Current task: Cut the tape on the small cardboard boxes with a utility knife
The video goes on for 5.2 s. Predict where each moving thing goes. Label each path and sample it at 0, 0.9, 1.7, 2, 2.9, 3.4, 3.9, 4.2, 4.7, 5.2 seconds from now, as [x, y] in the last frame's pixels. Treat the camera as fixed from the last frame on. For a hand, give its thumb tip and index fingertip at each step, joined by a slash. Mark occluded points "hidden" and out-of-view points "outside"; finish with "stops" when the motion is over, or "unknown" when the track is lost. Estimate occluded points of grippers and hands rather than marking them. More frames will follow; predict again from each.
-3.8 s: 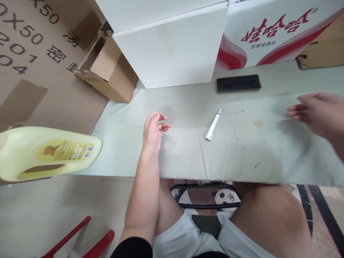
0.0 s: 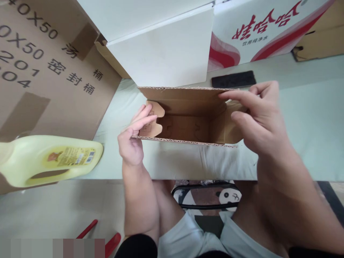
small brown cardboard box: [188, 117] [181, 118] [188, 120] [190, 120] [171, 106] [196, 115] [184, 121] [185, 121] [187, 120] [188, 123]
white utility knife: [213, 123] [213, 123] [213, 123] [213, 123] [213, 123] [213, 123] [213, 123] [232, 125] [227, 141] [230, 111]
left hand: [132, 124]/[157, 119] [150, 138]/[159, 108] [159, 121]/[156, 110] [163, 122]/[167, 118] [144, 115]/[156, 110] [169, 121]/[170, 126] [181, 128]/[183, 116] [181, 128]/[185, 117] [184, 129]/[184, 117] [186, 131]/[187, 118]
right hand: [232, 112]/[217, 100] [242, 107]/[213, 97] [219, 115]/[216, 98] [220, 114]/[210, 108] [207, 129]/[200, 95] [201, 131]/[190, 122] [213, 122]/[213, 117] [219, 128]/[223, 116] [222, 134]/[222, 120] [223, 111]/[220, 107]

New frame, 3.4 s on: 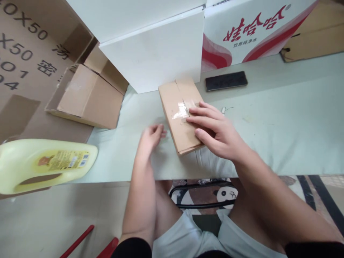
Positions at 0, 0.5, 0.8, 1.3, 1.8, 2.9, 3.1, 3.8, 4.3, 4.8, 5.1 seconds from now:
small brown cardboard box: [183, 115] [178, 120] [178, 120] [180, 119] [182, 121] [197, 128] stops
white utility knife: [223, 112] [223, 112] [225, 125] [221, 140] [221, 111] [223, 140] [217, 142] [215, 141] [217, 142] [222, 143] [229, 144]
left hand: [164, 121]/[165, 127] [175, 128]/[178, 117] [175, 128]/[179, 117] [178, 129]/[178, 117] [180, 131]/[181, 118] [200, 148]/[197, 122] [198, 148]/[194, 124] stops
right hand: [194, 131]/[183, 122] [207, 122]/[208, 117] [213, 127]/[217, 116] [217, 133]/[216, 120] [217, 111]/[214, 107] [207, 128]/[209, 124] [206, 130]/[206, 126] [205, 131]/[205, 128] [205, 132]/[206, 129] [206, 133]/[207, 130] [209, 133]/[211, 133]

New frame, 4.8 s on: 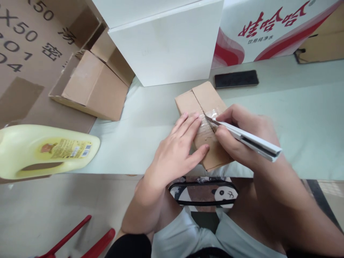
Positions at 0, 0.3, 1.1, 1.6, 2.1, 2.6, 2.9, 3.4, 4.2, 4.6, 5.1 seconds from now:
small brown cardboard box: [205, 125] [206, 125] [206, 125] [207, 126] [209, 126] [210, 126] [207, 127] [189, 122] [191, 116] [191, 115] [184, 114]
white utility knife: [244, 137] [252, 139] [249, 139] [256, 144] [263, 147] [286, 149] [272, 108] [229, 119] [232, 107] hidden hidden
right hand: [218, 129]/[219, 126] [221, 129]/[223, 129] [220, 132]/[221, 131] [223, 133]/[226, 136] [227, 137]/[229, 141] [255, 136]/[253, 141] [254, 98]/[262, 91] [231, 122]/[225, 112] [202, 151]/[197, 120] [206, 143]/[204, 120] [207, 136]/[208, 111]

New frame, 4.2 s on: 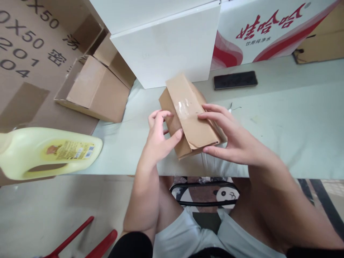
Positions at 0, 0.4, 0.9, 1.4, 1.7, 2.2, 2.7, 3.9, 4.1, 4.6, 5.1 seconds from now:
small brown cardboard box: [191, 117] [190, 116] [183, 115] [188, 98] [187, 116] [188, 113] [188, 113] hidden [196, 139] [189, 125] [187, 119]
left hand: [183, 131]/[172, 116] [187, 132]/[174, 107] [160, 126]/[149, 106] [146, 124]/[144, 117] [155, 120]/[155, 117] [155, 121]/[157, 124] [142, 115]/[147, 116] unknown
right hand: [202, 151]/[197, 121] [205, 143]/[204, 121] [206, 137]/[207, 112] [227, 119]/[222, 99] [211, 123]/[213, 118] [213, 120]/[221, 114] [211, 127]/[212, 119] [266, 96]/[250, 123] [226, 124]/[225, 107] unknown

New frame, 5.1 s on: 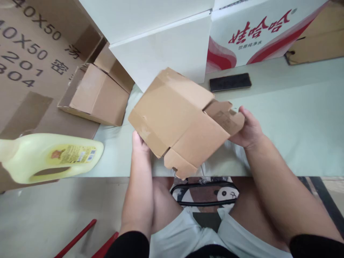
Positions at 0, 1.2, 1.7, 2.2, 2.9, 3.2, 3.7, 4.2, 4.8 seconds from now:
small brown cardboard box: [183, 122] [181, 99] [247, 72] [329, 38] stops
small brown cardboard box: [96, 96] [96, 96] [96, 96] [96, 96] [96, 96] [96, 96] [110, 99] [191, 130] [197, 132]
left hand: [144, 122]/[148, 122] [151, 116]/[149, 114] [152, 114]/[159, 118] [156, 111]/[164, 117] [152, 116]/[159, 123] [123, 107]/[117, 106] [97, 104]/[89, 110] [161, 153]/[161, 150] [152, 138]/[161, 136]
right hand: [237, 105]/[214, 115] [204, 127]/[201, 121] unknown

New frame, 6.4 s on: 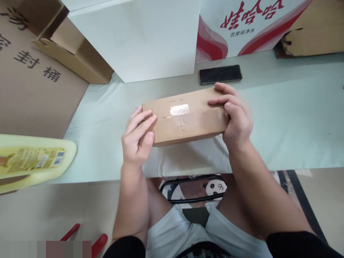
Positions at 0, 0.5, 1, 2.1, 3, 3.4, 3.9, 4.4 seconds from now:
small brown cardboard box: [185, 117] [161, 103] [174, 106] [174, 116] [186, 123] [184, 123] stops
white utility knife: [215, 118] [215, 118] hidden [212, 107] [218, 131] [214, 136] [210, 136] [208, 134]
left hand: [155, 135]/[156, 119] [128, 139]/[124, 119] [161, 130]/[163, 128] [178, 158]/[172, 135] [198, 171]/[192, 146] stops
right hand: [224, 104]/[208, 106] [217, 102]/[207, 93] [199, 115]/[190, 102] [214, 112]/[213, 97] [194, 121]/[197, 112] [193, 124]/[195, 120] stops

